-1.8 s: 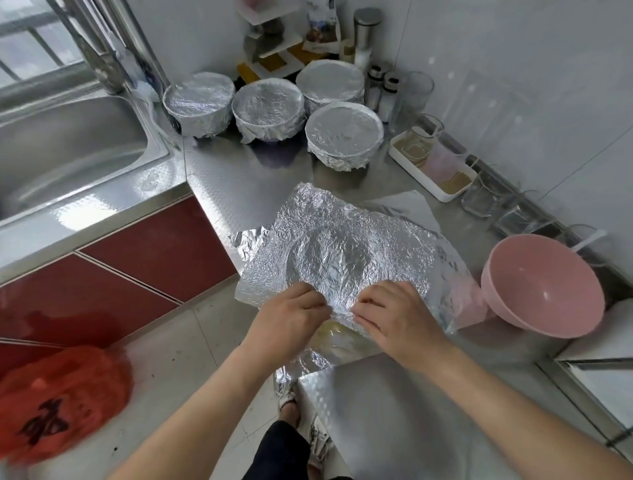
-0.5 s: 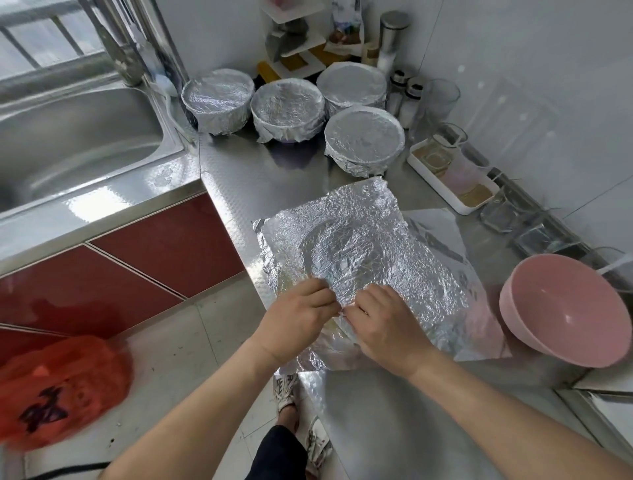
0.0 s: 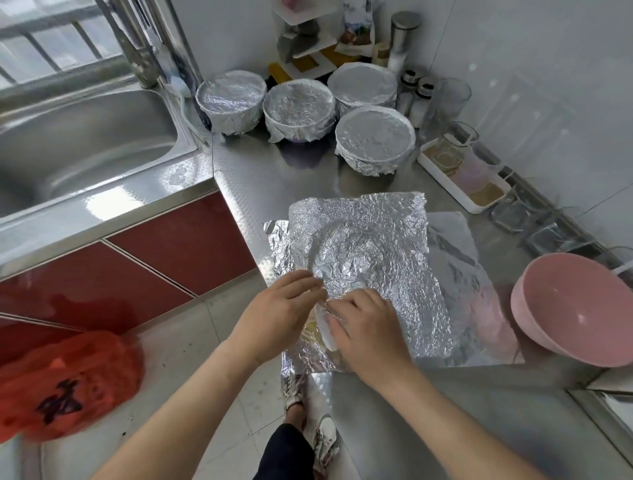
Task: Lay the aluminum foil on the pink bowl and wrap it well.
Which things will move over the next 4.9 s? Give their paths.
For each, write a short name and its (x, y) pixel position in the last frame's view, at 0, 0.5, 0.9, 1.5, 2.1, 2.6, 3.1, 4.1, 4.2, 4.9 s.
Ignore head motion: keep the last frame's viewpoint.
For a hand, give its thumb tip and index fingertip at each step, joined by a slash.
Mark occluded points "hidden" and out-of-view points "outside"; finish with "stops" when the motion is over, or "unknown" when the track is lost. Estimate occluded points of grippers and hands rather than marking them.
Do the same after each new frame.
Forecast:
left hand: (313, 301)/(324, 292) (339, 318)/(340, 316) (326, 297)/(336, 305) (335, 305)/(337, 301) (344, 311)/(337, 315) (314, 300)/(324, 294) (347, 322)/(343, 319) (335, 316)/(343, 307) (339, 320)/(345, 313) (330, 308)/(338, 312)
right hand: (329, 312)/(330, 309) (347, 329)/(351, 326) (355, 315)/(354, 324) (340, 313)/(342, 313) (352, 322)/(355, 330) (333, 317)/(334, 311) (352, 327)/(352, 327) (343, 313)/(345, 310) (344, 322)/(347, 314) (359, 323)/(356, 328)

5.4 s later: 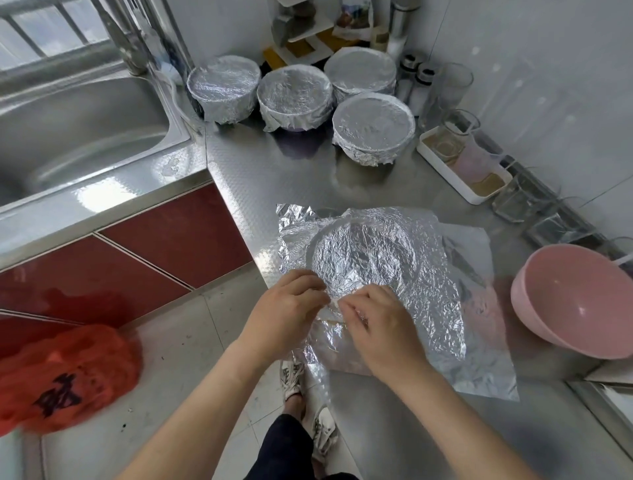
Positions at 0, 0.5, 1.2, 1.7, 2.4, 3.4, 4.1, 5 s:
bowl covered with crinkled aluminum foil: (360, 264) (361, 265) (375, 264) (366, 274) (368, 277) (367, 284) (362, 287) (372, 315)
left hand: (320, 299)/(327, 298) (356, 317)/(348, 311) (334, 288)/(338, 294) (327, 310)/(331, 305) (352, 324)/(349, 321) (338, 246)/(342, 236) (348, 238)/(353, 231) (348, 262)/(349, 250)
right hand: (340, 303)/(339, 304) (353, 329)/(356, 308) (350, 302)/(353, 310) (335, 315)/(336, 306) (360, 324)/(365, 330) (398, 237)/(395, 226) (379, 236)/(373, 232) (384, 257)/(379, 249)

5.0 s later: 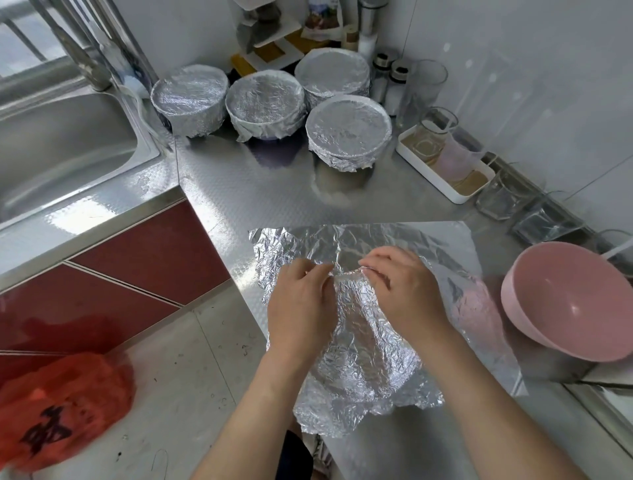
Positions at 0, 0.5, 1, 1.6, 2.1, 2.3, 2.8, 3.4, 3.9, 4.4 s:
bowl covered with crinkled aluminum foil: (358, 335) (359, 336) (353, 330) (350, 327) (348, 327) (352, 329) (349, 320) stops
left hand: (329, 279)/(330, 266) (362, 275)/(363, 269) (319, 262)/(321, 263) (311, 274)/(309, 258) (328, 267)/(330, 263) (328, 265)/(328, 266) (297, 275)/(297, 262) (328, 260)/(329, 255) (323, 265)/(325, 264) (291, 278)/(293, 278)
right hand: (368, 270)/(362, 262) (369, 277)/(364, 271) (329, 264)/(327, 265) (336, 261)/(329, 251) (338, 263)/(336, 264) (336, 265)/(334, 267) (331, 257)/(323, 244) (337, 260)/(332, 251) (332, 261)/(332, 260) (335, 252)/(328, 242)

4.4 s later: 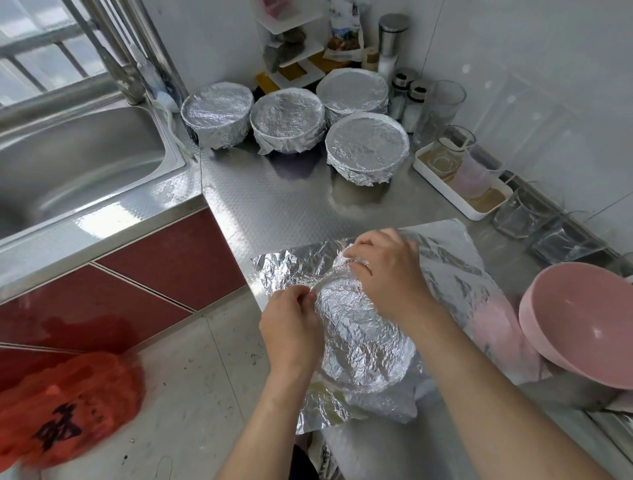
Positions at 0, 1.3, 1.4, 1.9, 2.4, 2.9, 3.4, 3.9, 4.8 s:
bowl covered with crinkled aluminum foil: (362, 333) (362, 338) (362, 338) (370, 344) stops
left hand: (307, 287)/(309, 287) (334, 279)/(326, 266) (343, 274)/(340, 270) (337, 280)/(339, 286) (338, 282)/(335, 291) (341, 284)/(338, 295) (340, 285)/(343, 288) (362, 282)/(369, 269) (330, 286)/(338, 277)
right hand: (351, 263)/(344, 253) (375, 275)/(372, 266) (371, 278)/(367, 265) (370, 275)/(364, 274) (346, 283)/(342, 276) (377, 277)/(371, 277) (365, 280)/(358, 284) (364, 280)/(367, 289) (333, 281)/(333, 283)

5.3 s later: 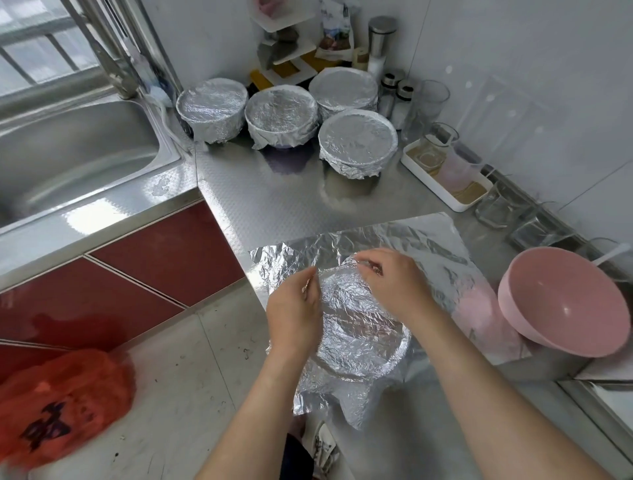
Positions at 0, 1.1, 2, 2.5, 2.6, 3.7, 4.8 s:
bowl covered with crinkled aluminum foil: (356, 322) (353, 322) (354, 322) (367, 313) (363, 307) (362, 310) (365, 312)
left hand: (312, 273)/(313, 261) (343, 265)/(349, 260) (343, 266)/(342, 259) (320, 273)/(325, 281) (314, 283)/(314, 269) (337, 253)/(333, 237) (329, 264)/(337, 258)
right hand: (360, 263)/(355, 253) (351, 265)/(346, 257) (352, 263)/(350, 269) (325, 265)/(320, 264) (315, 271)/(308, 268) (350, 253)/(346, 250) (380, 256)/(384, 273)

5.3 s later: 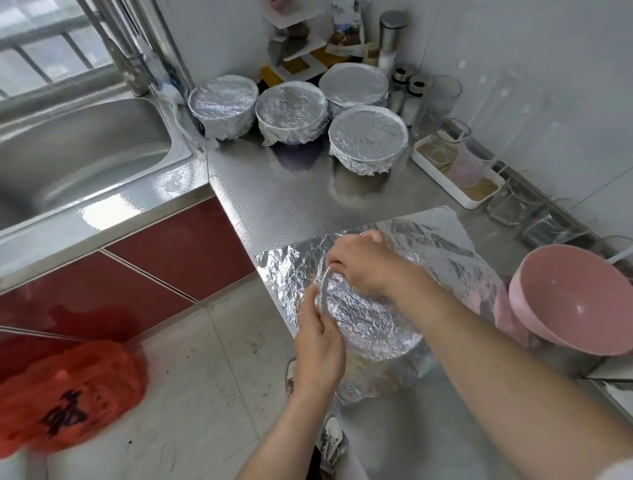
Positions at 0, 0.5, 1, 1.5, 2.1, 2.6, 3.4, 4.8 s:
bowl covered with crinkled aluminum foil: (374, 307) (373, 304) (375, 307) (374, 311) (373, 309) (372, 312) (379, 317) (379, 266)
flat aluminum foil sheet: (435, 277) (435, 277) (435, 277) (435, 277) (435, 277) (435, 277) (435, 277) (379, 354)
left hand: (325, 312)/(321, 283) (334, 262)/(344, 270) (335, 261)/(341, 256) (343, 268)/(348, 236) (343, 262)/(343, 272) (340, 260)/(338, 282) (338, 271)/(338, 293) (313, 308)/(320, 300)
right hand: (332, 260)/(329, 269) (394, 259)/(394, 245) (354, 246)/(351, 250) (347, 253)/(338, 246) (359, 249)/(346, 245) (342, 256)/(338, 256) (350, 261)/(346, 261) (382, 205)/(377, 204)

